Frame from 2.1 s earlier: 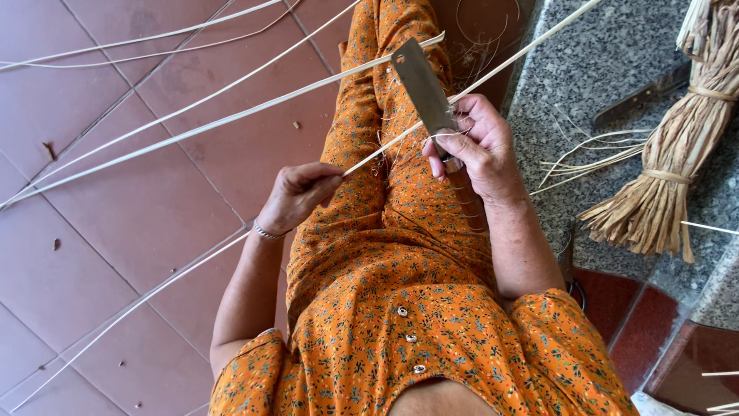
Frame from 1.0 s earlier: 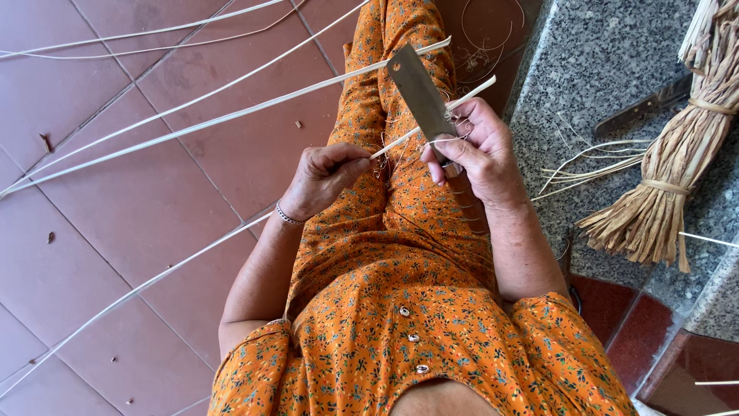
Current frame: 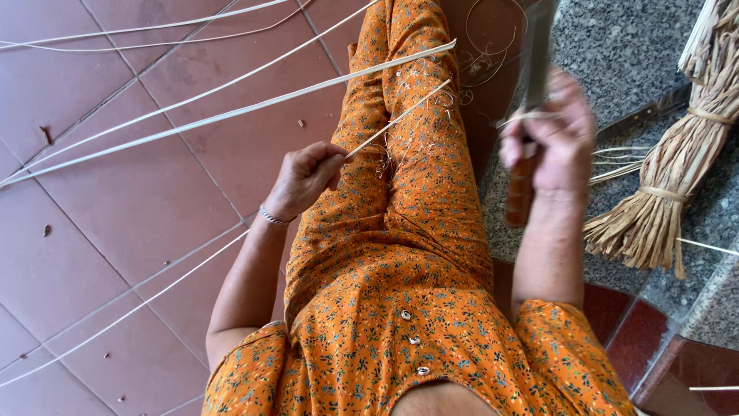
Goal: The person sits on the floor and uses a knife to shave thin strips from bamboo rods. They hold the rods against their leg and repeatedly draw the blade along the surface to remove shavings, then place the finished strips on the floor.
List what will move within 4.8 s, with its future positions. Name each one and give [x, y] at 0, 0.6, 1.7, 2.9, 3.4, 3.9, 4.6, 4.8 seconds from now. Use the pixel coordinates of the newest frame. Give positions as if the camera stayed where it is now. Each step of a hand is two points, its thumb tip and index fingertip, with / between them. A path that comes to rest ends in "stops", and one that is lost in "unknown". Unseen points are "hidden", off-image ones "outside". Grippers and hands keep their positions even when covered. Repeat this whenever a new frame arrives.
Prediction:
cleaver knife with wooden handle: [531, 116] [501, 127] [418, 145] [409, 139] [420, 132] [435, 118] [407, 147] [431, 133]
long thin bamboo strip: [240, 237] [332, 179] [333, 185] [279, 221] [282, 215] [339, 183] [317, 191] [294, 211]
left hand: [342, 159]/[349, 160] [341, 175]/[346, 176] [362, 177]/[365, 172] [373, 165]/[376, 155] [374, 168]/[374, 159] [339, 182]/[343, 172] [373, 153]/[374, 142] [366, 162]/[372, 145]
right hand: [530, 113]/[543, 66] [501, 123]/[509, 92] [425, 157]/[422, 140] [417, 153]/[416, 132] [427, 148]/[424, 134] [445, 140]/[441, 124] [420, 163]/[408, 124] [437, 146]/[431, 109]

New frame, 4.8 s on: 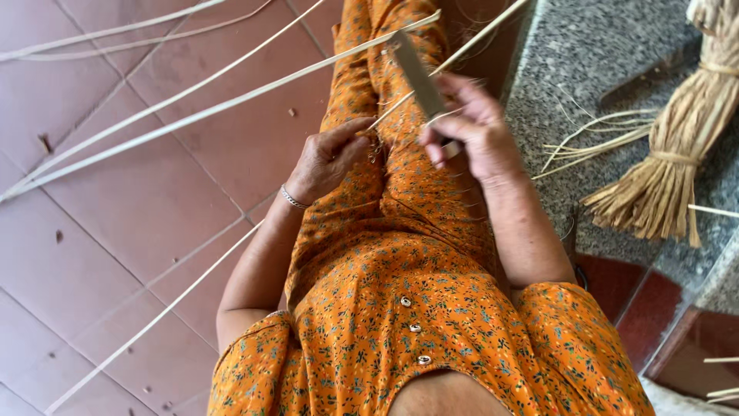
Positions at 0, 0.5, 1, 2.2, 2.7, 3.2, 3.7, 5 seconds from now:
cleaver knife with wooden handle: [431, 106] [505, 88] [380, 148] [378, 137] [391, 124] [466, 41] [360, 166] [393, 99]
long thin bamboo strip: [289, 199] [295, 193] [350, 162] [353, 158] [311, 171] [313, 185] [322, 185] [317, 168]
left hand: [362, 142]/[368, 122] [315, 175]/[323, 176] [365, 151]/[372, 141] [350, 164]/[357, 166] [333, 139]/[340, 141] [307, 192]/[321, 191] [334, 156]/[340, 143] [323, 170]/[331, 162]
right hand: [437, 120]/[430, 80] [505, 65]/[511, 27] [392, 158]/[385, 143] [395, 149]/[383, 132] [376, 111]/[357, 87] [458, 13]/outside [343, 160]/[335, 151] [379, 85]/[372, 78]

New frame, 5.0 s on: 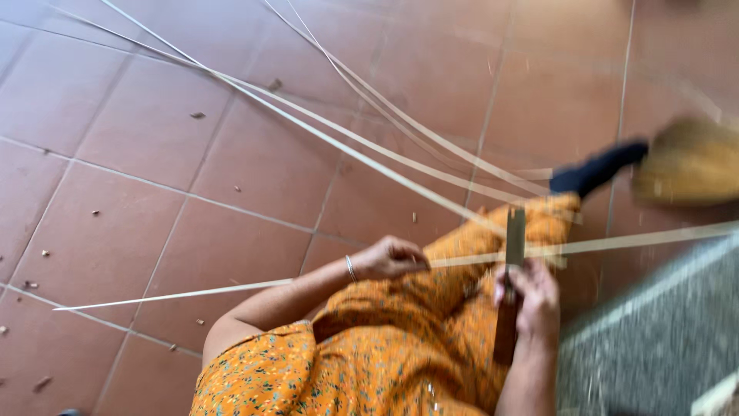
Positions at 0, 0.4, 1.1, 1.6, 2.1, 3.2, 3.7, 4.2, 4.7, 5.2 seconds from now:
cleaver knife with wooden handle: [510, 283] [546, 271] [490, 277] [520, 275] [543, 279] [515, 270] [543, 282] [548, 282] [517, 278] [508, 277]
long thin bamboo strip: [421, 265] [455, 258] [465, 258] [468, 260] [445, 256] [450, 257] [420, 250] [400, 241] stops
left hand: [423, 270]/[429, 271] [406, 258]/[412, 261] [456, 262]/[459, 260] [460, 263]/[463, 263] [425, 256]/[430, 259] [454, 261]/[456, 262] [406, 253]/[409, 256] [371, 237]/[374, 241] [407, 247]/[409, 245] [460, 257]/[460, 256]
right hand: [512, 270]/[510, 262] [546, 269]/[546, 260] [490, 275]/[489, 266] [519, 276]/[517, 268] [544, 275]/[544, 266] [514, 274]/[513, 266] [546, 278]/[546, 271] [550, 278]/[554, 269] [519, 273]/[519, 268] [510, 277]/[509, 268]

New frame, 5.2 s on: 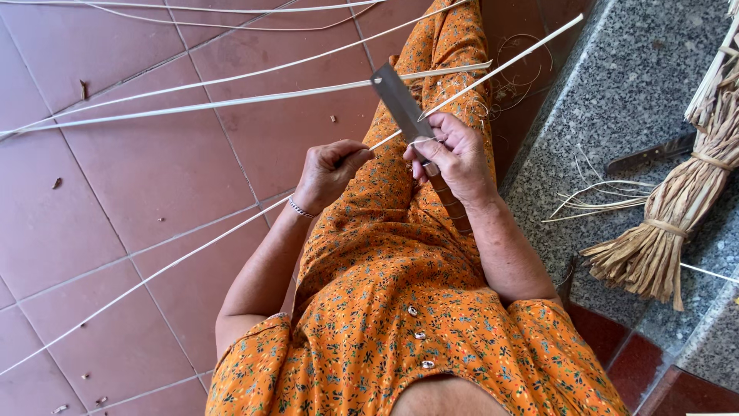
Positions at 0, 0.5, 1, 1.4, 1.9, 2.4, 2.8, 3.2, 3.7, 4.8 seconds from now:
cleaver knife with wooden handle: [420, 141] [497, 94] [451, 124] [441, 133] [551, 85] [470, 122] [450, 125] [540, 123] [548, 140] [334, 168]
long thin bamboo strip: [294, 194] [257, 211] [258, 210] [256, 213] [233, 218] [212, 234] [191, 217] [120, 158] [155, 51] [347, 70]
left hand: [368, 155]/[369, 152] [332, 166]/[336, 165] [332, 174]/[335, 172] [328, 178]/[331, 176] [305, 180]/[307, 178] [328, 167]/[319, 154] [276, 160]/[285, 152] [190, 127]/[187, 113] outside [317, 169]/[324, 161]
right hand: [421, 140]/[416, 130] [493, 92]/[488, 79] [449, 120]/[448, 113] [438, 126]/[437, 122] [565, 60]/[560, 49] [468, 103]/[462, 76] [449, 101]/[441, 78] [549, 72]/[536, 63] [568, 105]/[561, 87] [330, 168]/[318, 150]

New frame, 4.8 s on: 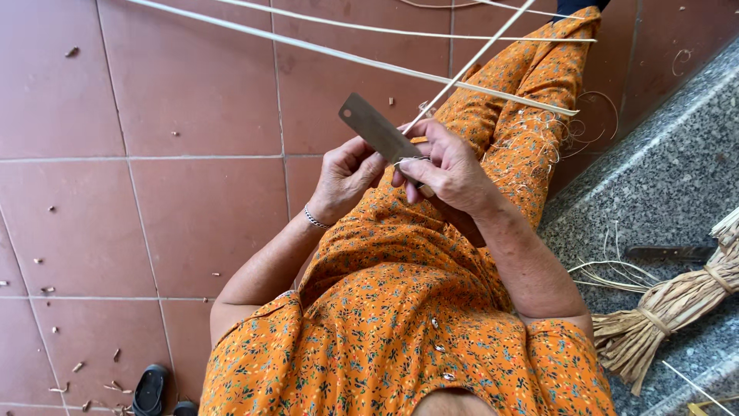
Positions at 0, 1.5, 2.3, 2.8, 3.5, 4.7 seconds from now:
cleaver knife with wooden handle: [406, 162] [518, 120] [476, 150] [530, 138] [561, 140] [534, 151]
long thin bamboo strip: [462, 73] [418, 134] [409, 149] [412, 142] [388, 143] [392, 152]
left hand: [382, 153]/[390, 148] [266, 196]/[271, 200] [389, 161]/[388, 159] [317, 170]/[315, 171] [253, 161]/[247, 171] [343, 160]/[344, 164]
right hand: [404, 161]/[397, 137] [520, 109]/[531, 93] [473, 138]/[481, 126] [530, 127]/[542, 113] [565, 125]/[580, 111] [538, 145]/[548, 131]

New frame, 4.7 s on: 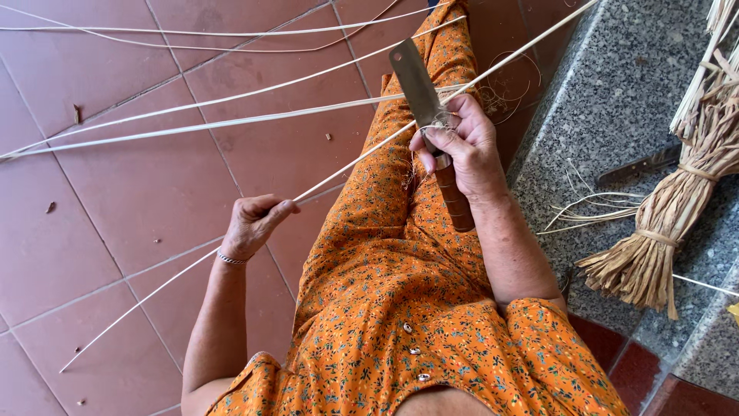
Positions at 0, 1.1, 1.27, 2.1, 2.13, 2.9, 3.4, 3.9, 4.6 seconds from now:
cleaver knife with wooden handle: [432, 132] [391, 161] [419, 146] [466, 120] [461, 124] [444, 144] [475, 135] [431, 154] [449, 157]
long thin bamboo strip: [321, 184] [310, 198] [306, 197] [292, 190] [292, 193] [252, 225] [234, 236] [246, 223] [245, 229]
left hand: [291, 207]/[295, 209] [363, 163]/[365, 159] [349, 174]/[353, 170] [256, 205]/[259, 211] [261, 204]/[266, 207] [335, 184]/[336, 181] [317, 189]/[321, 186] [327, 187]/[330, 183] [328, 181]/[333, 182]
right hand: [431, 126]/[436, 110] [390, 158]/[391, 146] [415, 142]/[417, 130] [463, 113]/[472, 98] [453, 118]/[461, 104] [437, 140]/[442, 124] [475, 127]/[482, 105] [428, 151]/[426, 142] [448, 154]/[445, 117]

